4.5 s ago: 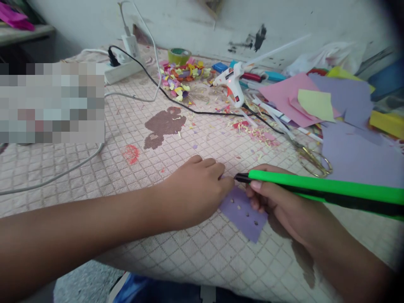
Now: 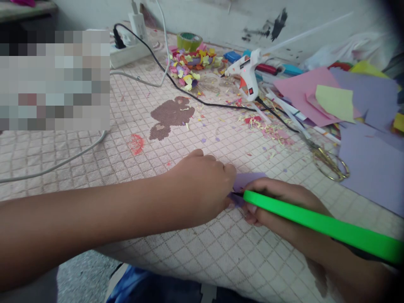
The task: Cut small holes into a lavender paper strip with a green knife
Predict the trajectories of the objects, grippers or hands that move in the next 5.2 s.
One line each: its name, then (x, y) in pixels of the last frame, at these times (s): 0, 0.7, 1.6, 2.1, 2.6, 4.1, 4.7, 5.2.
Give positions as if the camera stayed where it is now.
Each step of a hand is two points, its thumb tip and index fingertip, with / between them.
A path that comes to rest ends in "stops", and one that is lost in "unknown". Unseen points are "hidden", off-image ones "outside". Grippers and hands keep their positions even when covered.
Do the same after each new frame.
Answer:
green utility knife: (325, 226) (330, 216) (323, 256) (321, 249) (309, 259) (327, 215) (319, 223) (317, 221)
lavender paper strip with holes: (240, 185) (240, 191) (259, 180) (257, 181) (259, 187) (232, 197) (232, 199) (236, 202)
left hand: (232, 199)/(218, 184) (233, 199)/(225, 175) (235, 186)/(258, 189) (238, 188)/(259, 190) (238, 188)/(246, 193) (227, 194)/(229, 183) (226, 195)/(223, 185) (230, 198)/(223, 187)
right hand: (249, 207)/(245, 207) (257, 192)/(255, 193) (283, 217)/(259, 199) (275, 211)/(258, 193) (281, 220)/(251, 205) (247, 193)/(242, 198) (248, 198)/(242, 202) (248, 198)/(247, 209)

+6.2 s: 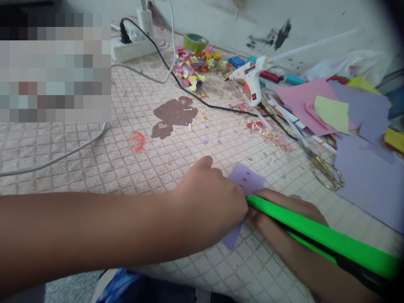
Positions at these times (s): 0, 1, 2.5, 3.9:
green utility knife: (328, 240) (334, 247) (321, 246) (365, 218)
lavender paper strip with holes: (245, 187) (235, 213) (242, 218) (250, 209)
left hand: (231, 205)/(218, 205) (230, 216)/(237, 195) (238, 213)/(223, 193) (241, 181)/(272, 170)
right hand: (250, 207)/(251, 223) (253, 209)/(255, 224) (254, 212)/(256, 226) (284, 174)/(264, 160)

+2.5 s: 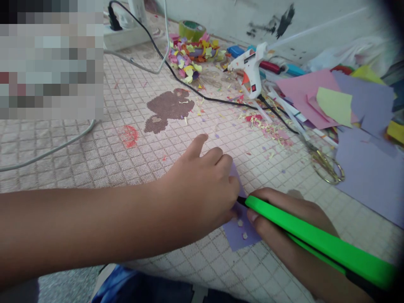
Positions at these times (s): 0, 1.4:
green utility knife: (319, 242) (366, 213)
lavender paper strip with holes: (238, 215) (246, 206)
left hand: (234, 209)/(219, 189) (237, 176)/(269, 164)
right hand: (251, 208)/(253, 223) (282, 169)/(262, 154)

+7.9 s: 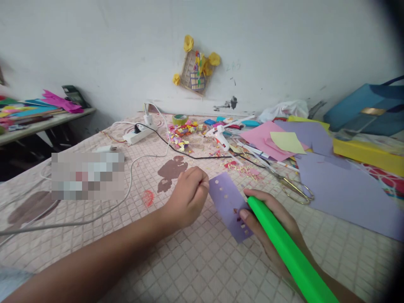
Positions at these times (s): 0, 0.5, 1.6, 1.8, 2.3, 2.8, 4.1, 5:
green utility knife: (285, 248) (294, 249) (295, 209) (300, 216) (293, 222) (291, 217) (294, 216) (296, 221)
lavender paper strip with holes: (230, 206) (232, 204) (227, 232) stops
left hand: (205, 181)/(203, 192) (211, 178)/(216, 180) (216, 239)/(213, 227) (218, 244)/(213, 233) (215, 234)/(212, 229) (216, 236)/(225, 225) (217, 236)/(220, 229) (217, 237)/(218, 229)
right hand: (243, 210)/(244, 194) (245, 208)/(246, 192) (236, 213)/(230, 212) (236, 220)/(232, 219) (235, 228)/(236, 227) (236, 227)/(236, 224) (237, 227)/(239, 228) (237, 226)/(240, 228)

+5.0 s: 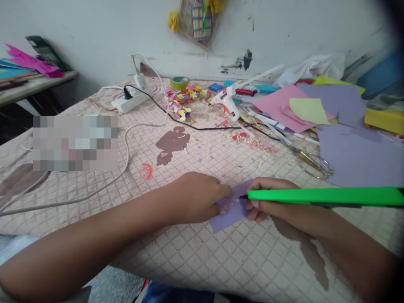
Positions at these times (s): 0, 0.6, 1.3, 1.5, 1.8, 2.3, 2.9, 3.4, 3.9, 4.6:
green utility knife: (325, 197) (326, 193) (328, 195) (327, 195) (327, 194) (324, 194) (321, 192) (319, 190) (317, 178) (350, 172)
lavender paper strip with holes: (232, 208) (239, 210) (243, 209) (243, 209) (243, 209) (241, 208) (241, 207) (240, 207) (237, 209) (238, 212)
left hand: (222, 211)/(224, 203) (237, 225)/(225, 205) (248, 226)/(228, 201) (249, 224)/(228, 201) (247, 224)/(229, 201) (251, 225)/(236, 182) unknown
right hand: (247, 201)/(249, 202) (246, 200)/(249, 204) (246, 197)/(250, 201) (246, 196)/(249, 201) (247, 198)/(250, 202) (244, 199)/(250, 200) (244, 197)/(249, 199) (245, 199)/(248, 198) (255, 191)/(259, 194) (276, 167)/(276, 178)

